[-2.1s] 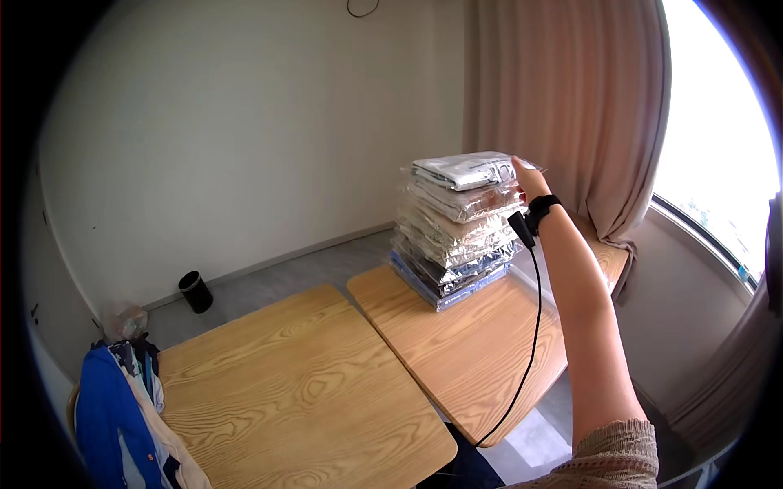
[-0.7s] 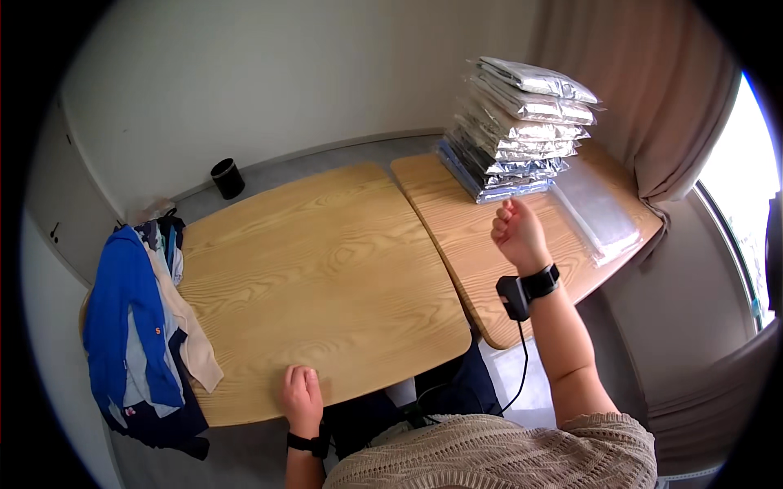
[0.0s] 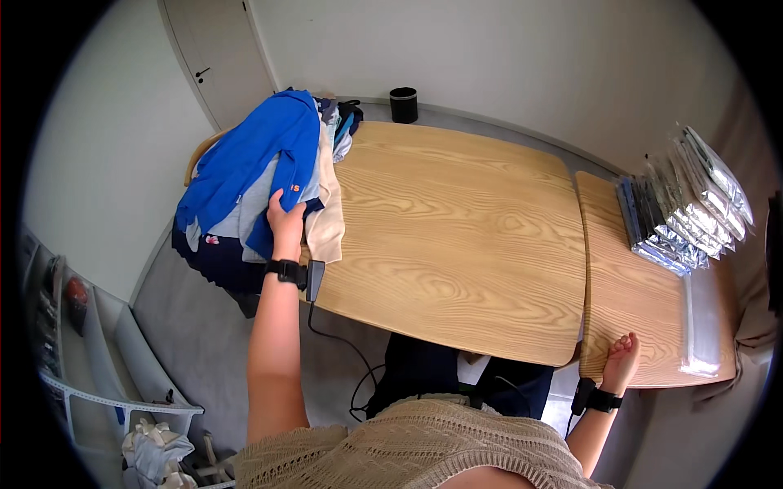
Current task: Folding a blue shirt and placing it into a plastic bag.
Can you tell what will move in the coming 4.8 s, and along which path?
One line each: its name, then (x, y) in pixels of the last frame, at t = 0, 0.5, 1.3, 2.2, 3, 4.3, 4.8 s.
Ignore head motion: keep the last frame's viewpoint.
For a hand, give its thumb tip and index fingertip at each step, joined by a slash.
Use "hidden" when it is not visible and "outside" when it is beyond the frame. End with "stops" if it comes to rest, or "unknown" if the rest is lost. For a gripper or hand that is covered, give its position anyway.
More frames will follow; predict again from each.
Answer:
blue sweatshirt with orange lettering: (254, 153) (286, 139) (449, 243) (408, 249) (540, 232) (542, 241) (532, 241)
left hand: (305, 202)/(285, 190) (369, 139)/(375, 142) (517, 290)/(520, 273) (325, 267)/(318, 253) (451, 149)/(453, 157) (459, 204)/(465, 193) (461, 193)/(466, 191)
right hand: (636, 335)/(631, 337) (626, 335)/(623, 336) (568, 332)/(563, 338) (425, 203)/(437, 209) (595, 174)/(597, 179) (543, 369)/(547, 340) unknown

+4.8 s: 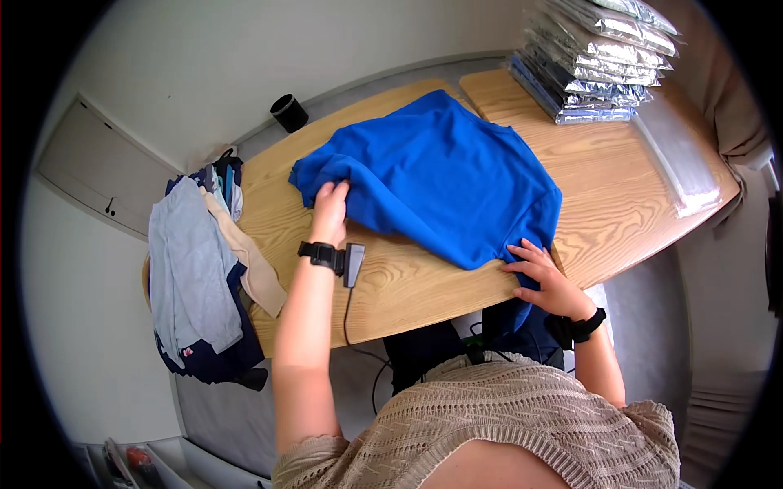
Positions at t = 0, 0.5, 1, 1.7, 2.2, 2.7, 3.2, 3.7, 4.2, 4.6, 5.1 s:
blue sweatshirt with orange lettering: (438, 177) (406, 232) (397, 241) (417, 244) (411, 251) (399, 261) (400, 230) (414, 226) (418, 217) (415, 221) (414, 224)
left hand: (342, 178)/(348, 172) (281, 313)/(271, 306) (303, 324)/(277, 309) (320, 357)/(326, 356) (302, 359)/(308, 354) (292, 356)/(294, 345) (310, 326)/(300, 307) (403, 304)/(405, 290) (452, 281)/(434, 220) (376, 241)/(382, 195) (318, 169)/(318, 129)

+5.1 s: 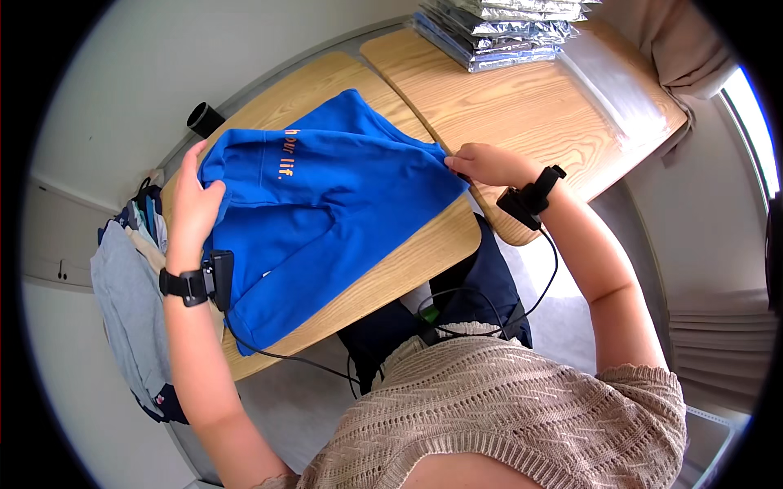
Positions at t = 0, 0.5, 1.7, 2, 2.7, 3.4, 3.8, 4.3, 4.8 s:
blue sweatshirt with orange lettering: (324, 214) (322, 213) (327, 242) (322, 240) (321, 234) (314, 247) (329, 237) (340, 228) (350, 224)
left hand: (215, 183)/(207, 141) (244, 149)/(229, 121) (232, 326)/(223, 317) (213, 273)/(209, 271) (206, 278)/(201, 275) (247, 345)/(235, 345) (181, 288)/(175, 279) (296, 163)/(280, 144) (243, 142)/(242, 139)
right hand: (446, 161)/(459, 173) (445, 175)/(456, 175) (486, 217)/(495, 214) (488, 218)/(498, 214) (489, 220)/(497, 213) (487, 223)/(497, 216) (491, 208)/(493, 205) (489, 222)/(490, 217) (478, 235)/(485, 219)

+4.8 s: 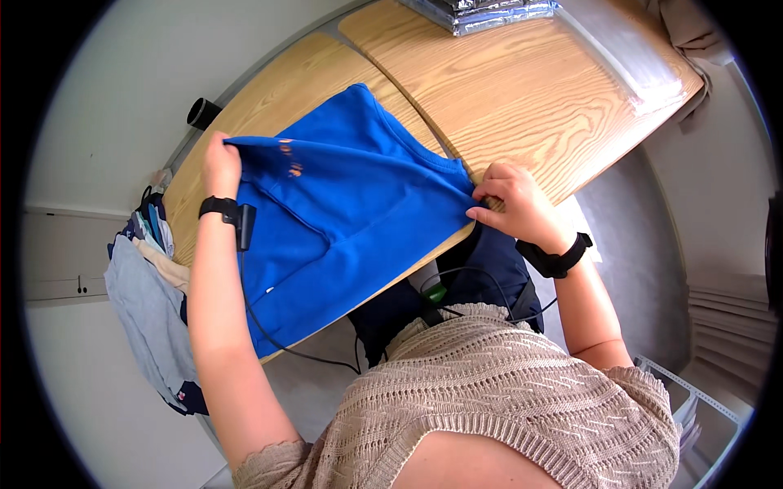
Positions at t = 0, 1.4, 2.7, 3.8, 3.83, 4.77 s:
blue sweatshirt with orange lettering: (336, 214) (291, 250) (317, 229) (316, 231) (318, 230) (312, 224)
left hand: (226, 143)/(225, 139) (202, 333)/(193, 317) (300, 304)/(280, 280) (219, 207)/(215, 193) (224, 203)/(219, 187) (170, 169)/(148, 156)
right hand: (472, 216)/(479, 198) (486, 197)/(489, 191) (340, 286)/(318, 250) (290, 145)/(294, 127) (294, 146)/(296, 128) (234, 68)/(236, 57)

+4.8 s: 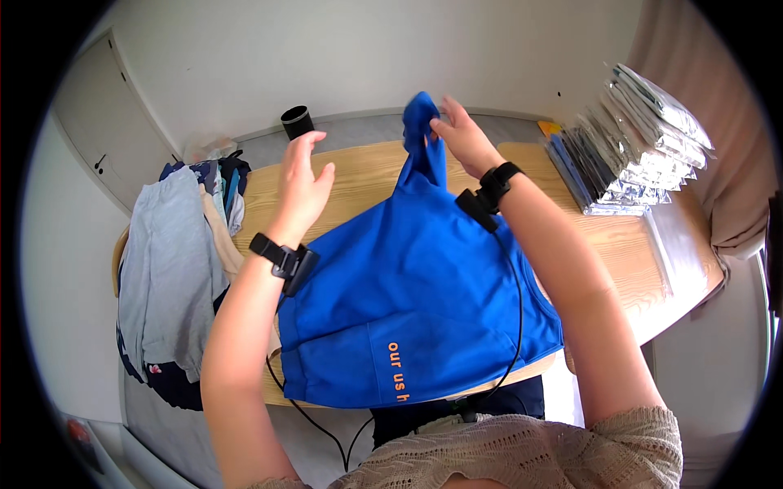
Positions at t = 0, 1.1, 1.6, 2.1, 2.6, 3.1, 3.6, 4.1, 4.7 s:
blue sweatshirt with orange lettering: (416, 306) (419, 293) (420, 297) (423, 298) (421, 300) (405, 300) (407, 325) (414, 322) (435, 317)
left hand: (329, 165)/(321, 133) (296, 304)/(294, 267) (296, 306)/(296, 269) (293, 301)/(296, 262) (301, 302)/(312, 252) (287, 258)/(286, 254) (282, 311)/(284, 303) (281, 321)/(285, 315) (324, 312)/(334, 299)
right hand: (437, 129)/(436, 117) (450, 184)/(459, 179) (460, 150)/(470, 157) (509, 197)/(513, 194) (454, 156)/(456, 160) (483, 152)/(478, 155) (539, 253)/(540, 259) (547, 287)/(554, 299) (518, 223)/(527, 224)

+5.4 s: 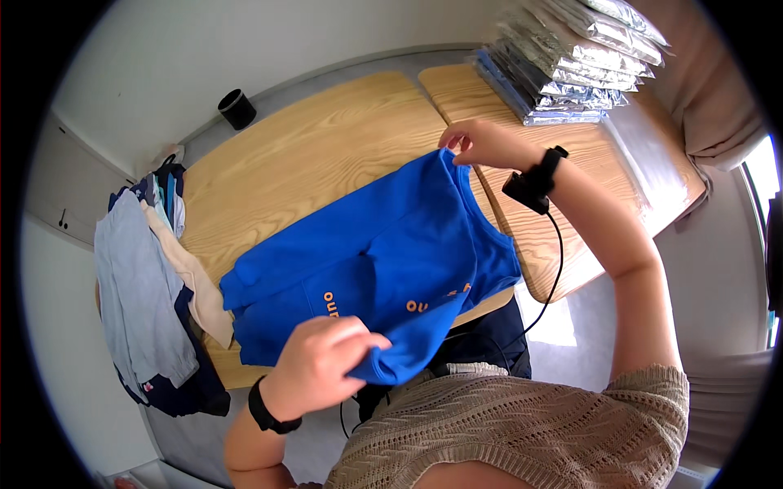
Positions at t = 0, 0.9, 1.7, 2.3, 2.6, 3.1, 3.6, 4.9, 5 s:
blue sweatshirt with orange lettering: (373, 267) (374, 267) (354, 274) (357, 276) (359, 273) (365, 271) (365, 274) (345, 296) (347, 297)
left hand: (371, 367)/(379, 344) (419, 418)/(443, 387) (218, 282)/(225, 277) (218, 282)/(227, 281) (217, 282)/(225, 282) (217, 278)/(228, 280) (216, 283)/(226, 283) (264, 377)/(280, 369) (262, 379)/(279, 364)
right hand: (449, 168)/(436, 156) (452, 167)/(441, 170) (448, 164)/(454, 164) (453, 159)/(459, 158) (437, 168)/(445, 167) (439, 164)/(453, 158) (445, 164)/(458, 164) (334, 351)/(316, 314) (337, 352)/(317, 316)

